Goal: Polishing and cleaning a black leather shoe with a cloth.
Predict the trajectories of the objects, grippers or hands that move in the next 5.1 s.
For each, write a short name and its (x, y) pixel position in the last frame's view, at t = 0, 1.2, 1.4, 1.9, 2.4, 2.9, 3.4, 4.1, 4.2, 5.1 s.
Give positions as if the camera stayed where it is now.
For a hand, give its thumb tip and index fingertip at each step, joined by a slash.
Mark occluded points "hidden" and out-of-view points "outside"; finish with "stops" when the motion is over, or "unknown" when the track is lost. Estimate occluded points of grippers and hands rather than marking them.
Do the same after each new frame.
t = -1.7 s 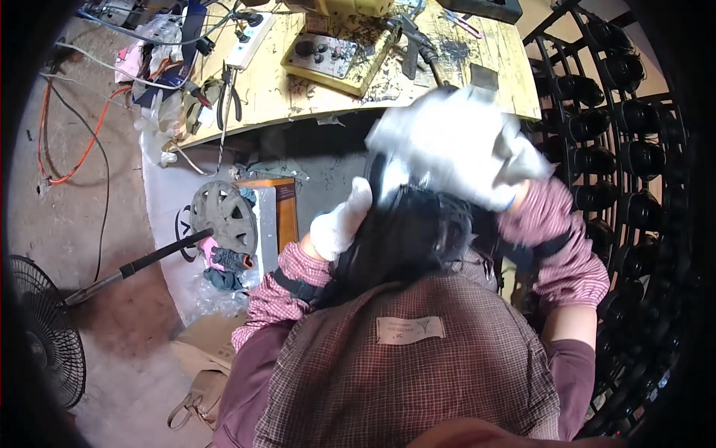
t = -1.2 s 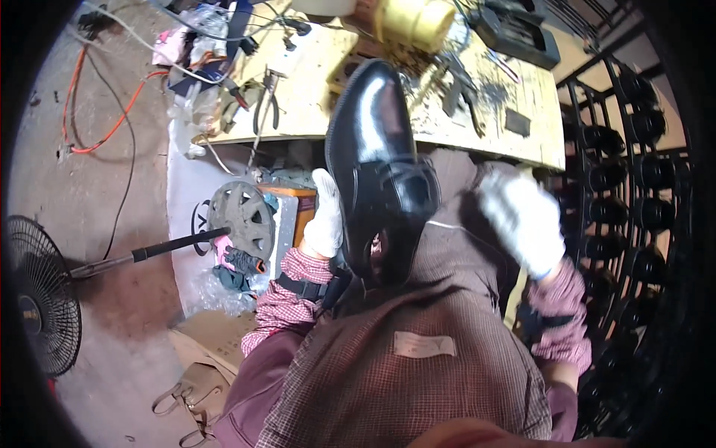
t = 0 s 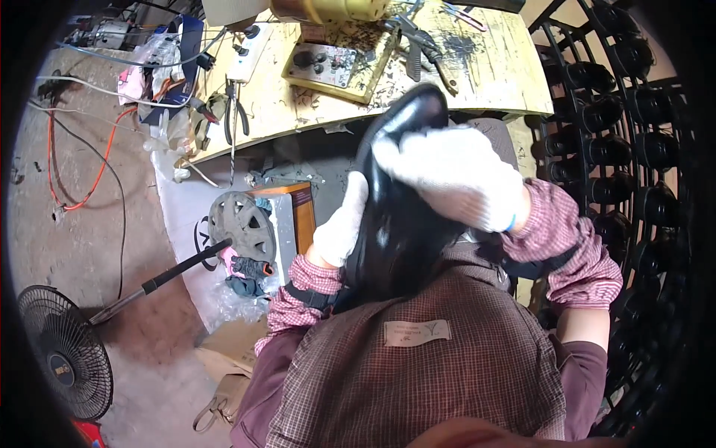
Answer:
black leather lace-up shoe: (397, 207) (357, 171) (327, 138) (239, 69) (276, 110) (286, 128) (254, 80) (344, 264) (336, 195) (326, 192)
white polishing cloth: hidden (475, 217) (475, 217) (460, 213) (350, 109) (335, 180) (455, 207) (347, 165) (423, 54) (356, 185)
left hand: (349, 171)/(403, 175) (293, 174)/(359, 157) (264, 153)/(312, 122) (184, 91)/(211, 58) (253, 157)/(296, 118) (267, 165)/(295, 122) (207, 121)/(230, 70) (326, 174)/(369, 158) (330, 187)/(370, 165) (340, 169)/(359, 159)
right hand: (425, 157)/(405, 143) (504, 42)/(494, 13) (492, 80)/(482, 52) (477, 225)/(473, 173) (369, 200)/(334, 158) (382, 202)/(355, 190) (461, 226)/(448, 199) (373, 151)/(354, 117) (413, 90)/(407, 70) (377, 186)/(358, 161)

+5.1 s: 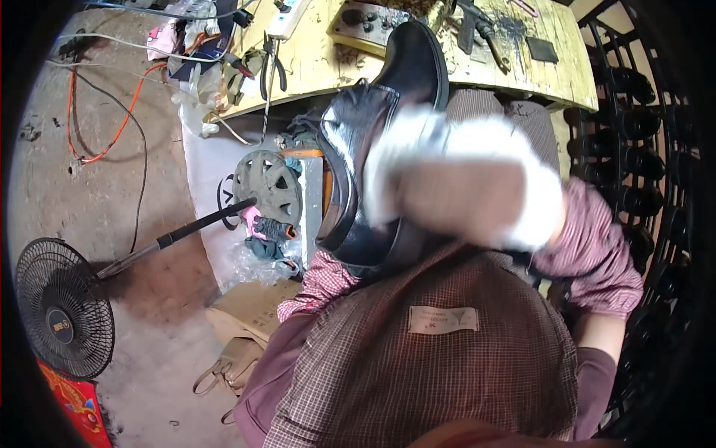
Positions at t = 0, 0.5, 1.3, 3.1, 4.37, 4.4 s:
black leather lace-up shoe: (369, 151) (346, 142) (312, 57) hidden hidden hidden
white polishing cloth: (405, 146) (521, 72) (508, 188) (508, 188) (514, 157) (509, 149)
left hand: (386, 128)/(407, 121) (362, 137)/(389, 123) (292, 54)/(333, 40) (459, 91)/(489, 60) (321, 59)/(374, 46) (329, 62)/(384, 52)
right hand: (430, 146)/(411, 119) (531, 72)/(518, 47) (552, 197)/(551, 158) unknown

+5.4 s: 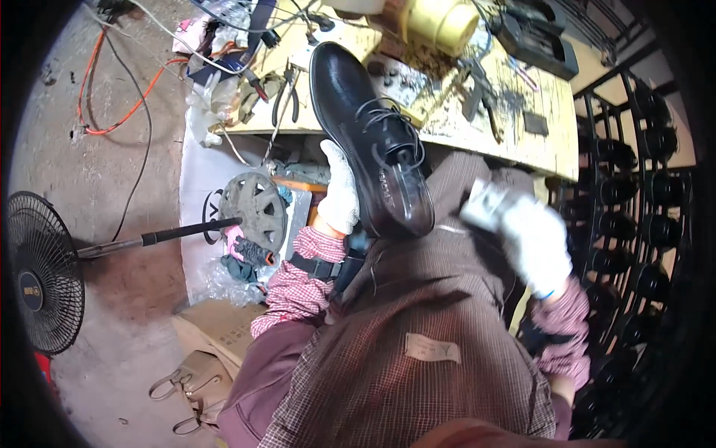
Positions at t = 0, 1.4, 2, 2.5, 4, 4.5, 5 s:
black leather lace-up shoe: (371, 140) (343, 123) (323, 81) (318, 116) (307, 71) (316, 132) (328, 157)
white polishing cloth: (489, 206) (512, 83) (475, 229) (496, 165) (476, 240) (461, 234) (464, 227)
left hand: (324, 136)/(388, 135) (321, 109)/(357, 96) (280, 92)/(322, 64) (313, 101)/(349, 83) (275, 82)/(311, 58) (313, 123)/(344, 98) (333, 154)/(367, 163)
right hand: (502, 218)/(497, 201) (504, 150)/(501, 109) (477, 257)/(475, 242) (500, 215)/(497, 183) (474, 261)/(469, 241) (470, 256)/(477, 217) (471, 258)/(476, 216)

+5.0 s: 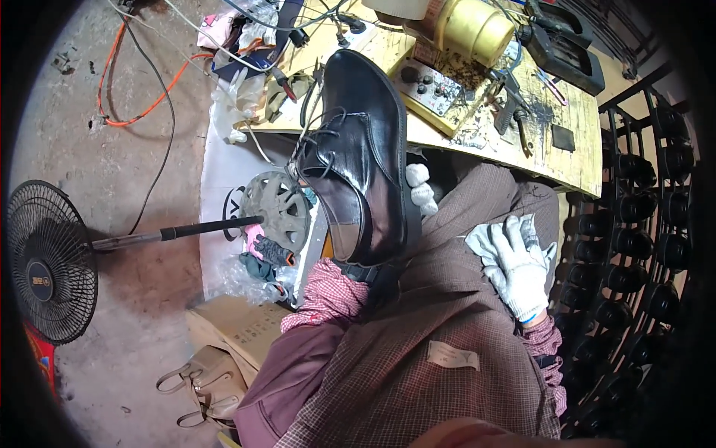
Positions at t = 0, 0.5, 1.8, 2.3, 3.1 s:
black leather lace-up shoe: (360, 162) (407, 155) hidden hidden hidden
black leather lace-up shoe: hidden hidden (649, 242) (448, 168) (444, 183)
left hand: (365, 159)/(400, 171) (385, 162)/(423, 165) (549, 230)/(587, 204) (436, 163)/(447, 155) (437, 212)/(436, 160)
right hand: (493, 271)/(501, 228) (503, 278)/(523, 239) (521, 367)/(550, 346) (512, 289)/(530, 247) (543, 224)/(553, 191)

